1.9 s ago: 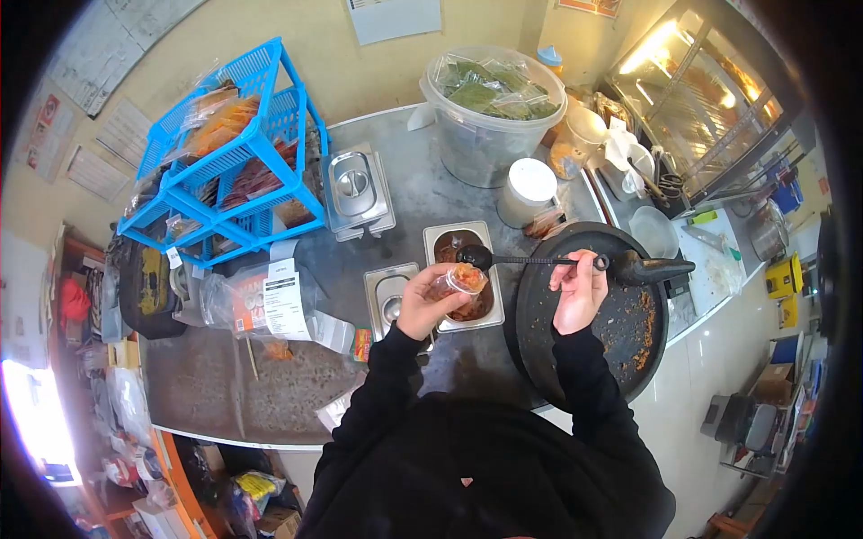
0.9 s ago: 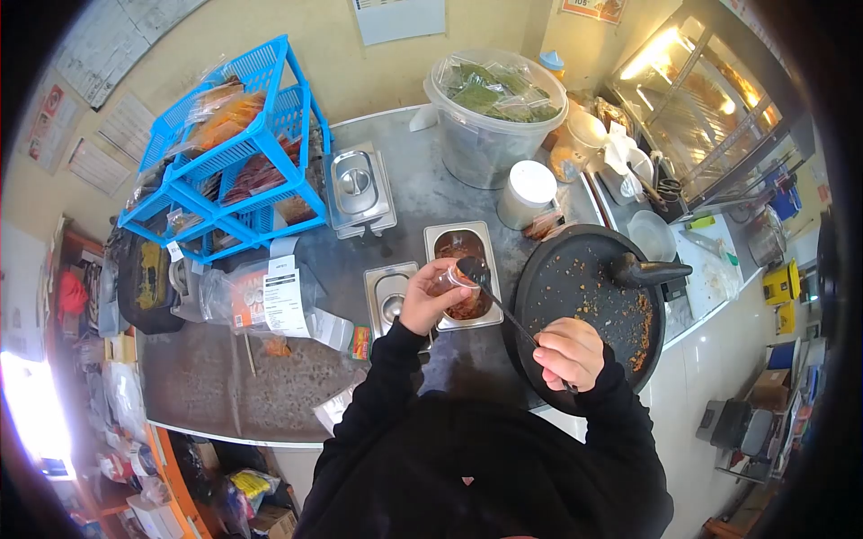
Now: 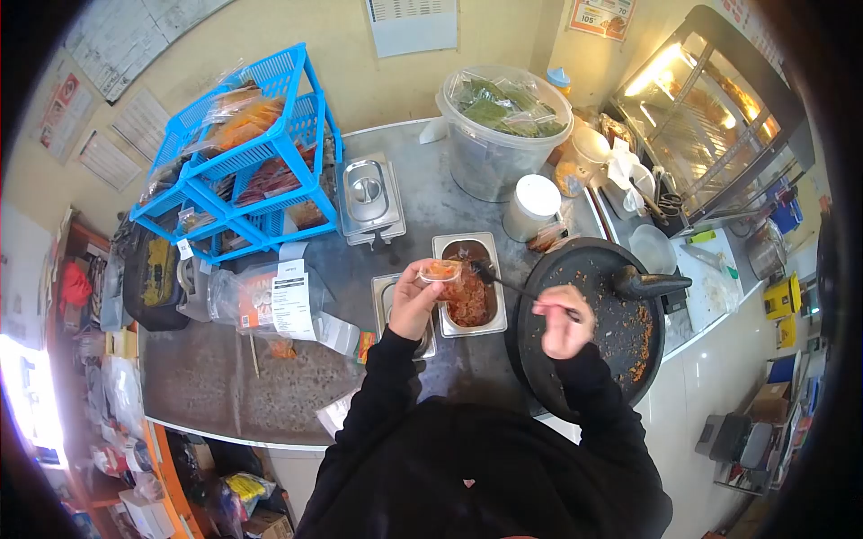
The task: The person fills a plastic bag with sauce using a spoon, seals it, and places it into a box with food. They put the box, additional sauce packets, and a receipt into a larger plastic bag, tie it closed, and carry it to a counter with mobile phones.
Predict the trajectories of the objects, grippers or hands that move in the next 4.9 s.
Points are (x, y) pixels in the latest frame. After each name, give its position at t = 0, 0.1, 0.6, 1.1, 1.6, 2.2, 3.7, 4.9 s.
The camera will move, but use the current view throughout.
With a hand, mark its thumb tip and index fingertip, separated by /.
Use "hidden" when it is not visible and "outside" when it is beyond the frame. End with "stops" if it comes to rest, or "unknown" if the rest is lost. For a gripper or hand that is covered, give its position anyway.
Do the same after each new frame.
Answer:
black long-handled spoon: (515, 288) (485, 292) (458, 306) stops
small zip bag of red chili sauce: (440, 278) (436, 277) (443, 285) (441, 285) (406, 252) (378, 253) (389, 438) (252, 354)
left hand: (439, 284)/(435, 261) (429, 282)/(428, 259) (448, 300)/(439, 271) (412, 288)/(423, 270) (393, 243)/(382, 234) (343, 229)/(346, 223) (383, 432)/(372, 423) (245, 357)/(244, 350)
right hand: (547, 306)/(542, 301) (506, 306)/(497, 298) (468, 272)/(465, 282) (462, 281)/(460, 279) (419, 235)/(428, 231) (391, 203)/(401, 206) (402, 430)/(396, 432) (261, 349)/(257, 344)

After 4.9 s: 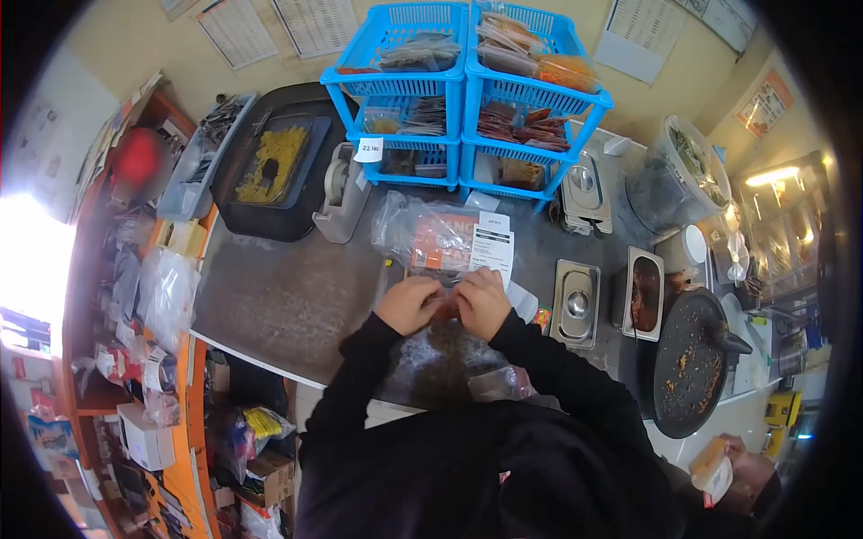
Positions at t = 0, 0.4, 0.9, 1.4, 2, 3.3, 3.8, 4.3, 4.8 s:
small zip bag of red chili sauce: (446, 302) (400, 174) hidden hidden hidden hidden hidden hidden hidden
small zip bag of red chili sauce: (444, 310) (399, 175) hidden hidden hidden hidden hidden hidden hidden
printed cardboard nugget box: (712, 469) (712, 469) (712, 469) (712, 469) (712, 469) (659, 409) (644, 419) (626, 414) (623, 413)
left hand: (437, 304)/(437, 295) (396, 178)/(397, 177) (426, 168)/(420, 165) (427, 197)/(419, 175) (463, 383)/(456, 357) (602, 387)/(597, 360) (563, 394)/(580, 363) (572, 400)/(575, 363) (577, 405)/(551, 374)
right hand: (460, 300)/(458, 293) (494, 292)/(499, 279) (471, 350)/(471, 344) (554, 386)/(561, 391) (588, 402)/(591, 406) (644, 406)/(654, 398) (610, 430)/(619, 418) (618, 417)/(623, 403) (605, 411)/(615, 398)

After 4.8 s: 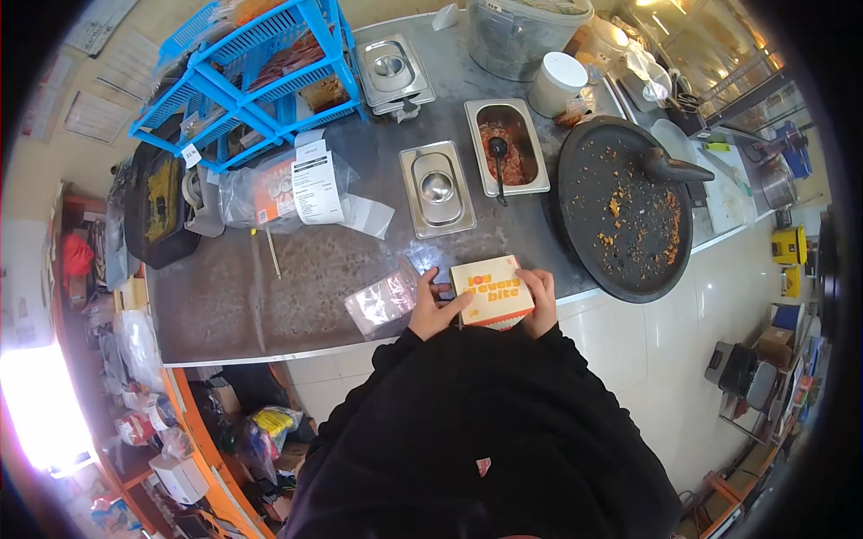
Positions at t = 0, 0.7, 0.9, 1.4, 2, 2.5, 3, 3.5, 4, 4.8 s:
steel pan lid: (437, 189) (437, 189) (437, 189) (437, 189) (437, 189) (437, 189) (424, 180) (482, 137) (512, 135) (461, 63)
steel pan of chili sauce: (506, 147) (506, 147) (506, 147) (506, 147) (506, 147) (506, 147) (506, 147) (506, 147) (505, 147) (469, 74)
printed cardboard nugget box: (491, 291) (481, 289) (470, 279) (471, 266) stops
left hand: (468, 296)/(435, 270) (457, 300)/(422, 282) (452, 286)/(423, 270) (448, 278)/(405, 264) (439, 283)/(399, 268) (438, 266)/(402, 233) (414, 199)/(412, 197) (486, 204)/(491, 167) (498, 187)/(487, 163) (375, 217)/(355, 192)
right hand: (515, 293)/(521, 275) (512, 285)/(496, 294) (502, 275)/(491, 287) (493, 267)/(480, 282) (492, 272)/(505, 251) (497, 253)/(506, 231) (464, 206)/(468, 212) (495, 163)/(496, 154) (541, 144)/(544, 139) (485, 58)/(489, 52)

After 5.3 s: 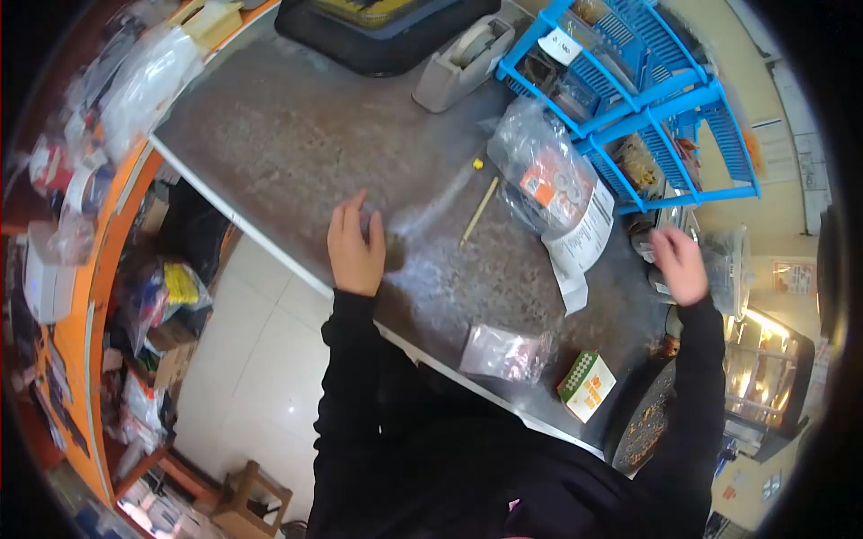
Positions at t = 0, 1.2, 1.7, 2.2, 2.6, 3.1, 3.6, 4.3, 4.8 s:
printed cardboard nugget box: (587, 385) (587, 385) (587, 385) (587, 385) (587, 385) (590, 382) (554, 318) (560, 290) (560, 290)
white label backing paper: (572, 288) (572, 288) (572, 288) (572, 288) (572, 288) (572, 288) (572, 288) (621, 327) (611, 335)
left hand: (375, 216)/(365, 194) (381, 215)/(382, 201) (386, 218)/(385, 203) (403, 252)/(397, 216) (551, 346)/(570, 310) (589, 375)/(585, 338) (550, 298)/(504, 251) (636, 333)/(631, 334) (625, 323)/(624, 325)
right hand: (655, 238)/(655, 245) (563, 110)/(567, 107) (573, 109)/(571, 99) (661, 383)/(673, 351) (581, 434)/(619, 408) (572, 410)/(611, 393) (598, 350)/(619, 326) (644, 362)/(652, 352) (630, 369)/(651, 348)

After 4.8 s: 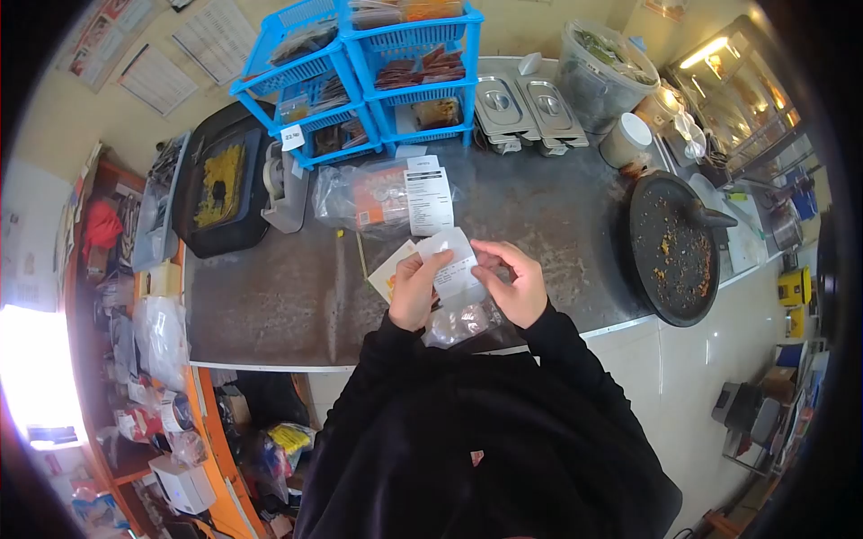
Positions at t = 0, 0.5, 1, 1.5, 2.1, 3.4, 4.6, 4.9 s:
printed cardboard nugget box: (392, 274) (392, 274) (392, 274) (392, 274) (405, 279) (396, 261) (501, 229) (488, 228)
white label backing paper: (450, 264) (419, 286) (413, 298) (378, 288) (309, 263) stops
small white sticker: hidden hidden hidden (387, 300) (453, 253) (416, 217) hidden hidden
left hand: (443, 251)/(453, 249) (412, 267)/(414, 272) (404, 285)/(410, 282) (362, 268)/(370, 267) (393, 285)/(367, 283) (374, 265)/(378, 258) (343, 208)/(330, 200) (376, 241)/(373, 233)
right hand: (481, 273)/(475, 247) (444, 291)/(437, 278) (431, 303)/(426, 299) (401, 318)/(392, 314) (448, 249)/(444, 252) (399, 271)/(407, 218) (521, 225)/(539, 206) (397, 230)/(389, 205)

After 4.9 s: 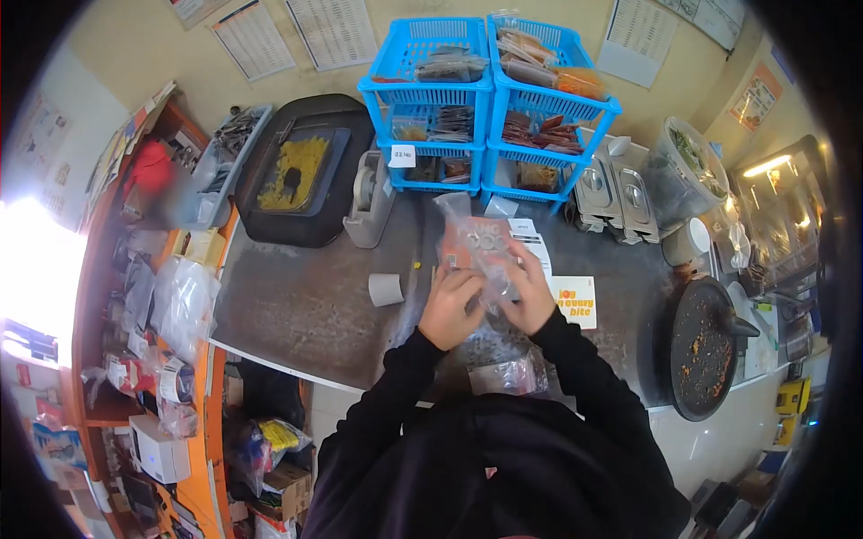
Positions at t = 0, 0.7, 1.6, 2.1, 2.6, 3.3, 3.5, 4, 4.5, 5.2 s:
clear bag with orange box and receipt: (481, 252) (493, 252) (457, 246) (459, 247) (467, 246) (477, 264) stops
orange sauce packet: (410, 131) (410, 131) (404, 128) (403, 124) (402, 134) (427, 142) (446, 154) (489, 195) (499, 337) (504, 342)
orange sauce packet: hidden hidden (404, 128) (404, 124) (411, 129) (432, 143) (451, 155) (498, 188) (511, 339) (553, 350)
left hand: (479, 295)/(480, 287) (491, 267)/(491, 245) (414, 259)/(406, 243) (413, 254)/(409, 241) (474, 273)/(470, 242) (427, 173)/(422, 143) (440, 187)/(435, 160) (481, 230)/(469, 189) (492, 320)/(489, 304) (492, 312)/(485, 311)
right hand: (501, 289)/(504, 265) (512, 273)/(497, 253) (402, 112)/(402, 115) (407, 111)/(406, 107) (409, 129)/(412, 130) (444, 103)/(442, 101) (459, 106)/(458, 104) (500, 144)/(490, 114) (503, 324)/(505, 327) (522, 339)/(517, 335)

